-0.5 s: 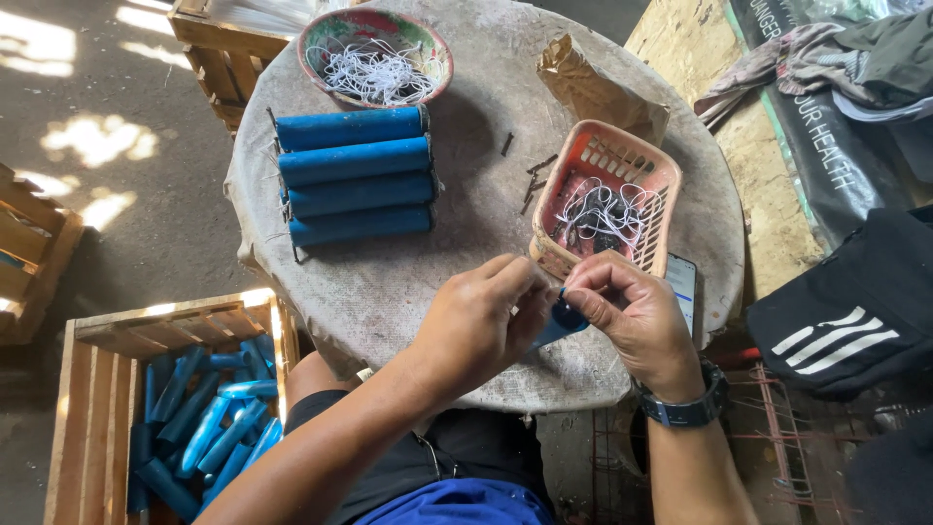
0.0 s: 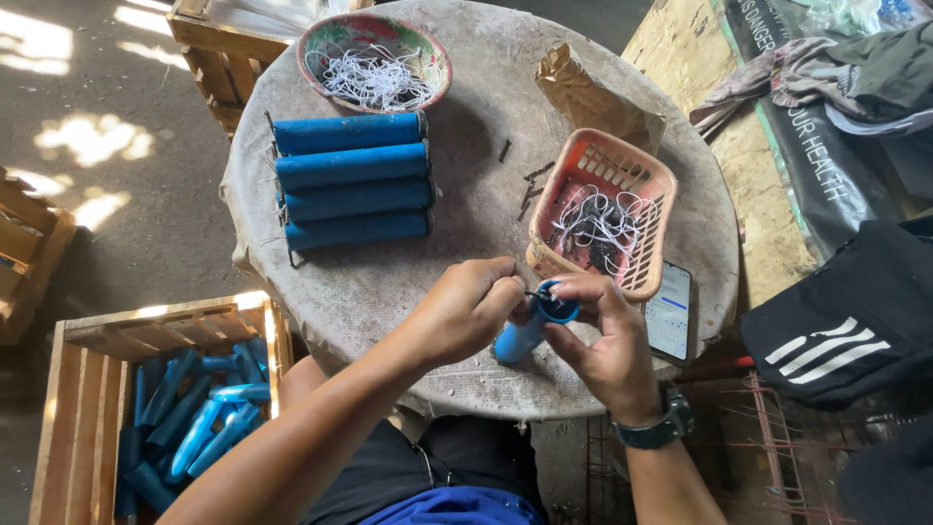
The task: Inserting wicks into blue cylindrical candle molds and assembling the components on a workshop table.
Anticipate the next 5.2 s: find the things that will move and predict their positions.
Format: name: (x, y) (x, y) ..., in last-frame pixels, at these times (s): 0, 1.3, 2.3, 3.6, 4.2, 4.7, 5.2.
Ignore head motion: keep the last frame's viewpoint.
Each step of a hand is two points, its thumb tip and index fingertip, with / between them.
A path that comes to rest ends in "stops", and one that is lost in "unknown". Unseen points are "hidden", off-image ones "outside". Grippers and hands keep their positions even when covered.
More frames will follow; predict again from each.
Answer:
blue cylindrical candle mold: (532, 324) (545, 310) (539, 334) (550, 353) (565, 345) (545, 342) (547, 334)
thin dark metal pin: (538, 296) (535, 304) (538, 313) hidden (570, 347) (557, 348) hidden
left hand: (516, 280)/(523, 306) (514, 318)/(509, 357) (512, 302)/(490, 341) (545, 296)/(520, 331) (542, 313)/(522, 349) (530, 331)/(515, 354) (513, 328)/(507, 343)
right hand: (538, 325)/(554, 292) (534, 332)/(552, 286) (570, 323)/(567, 318) (558, 306)/(560, 314) (545, 374)/(568, 323) (548, 376)/(558, 334) (559, 364)/(575, 327)

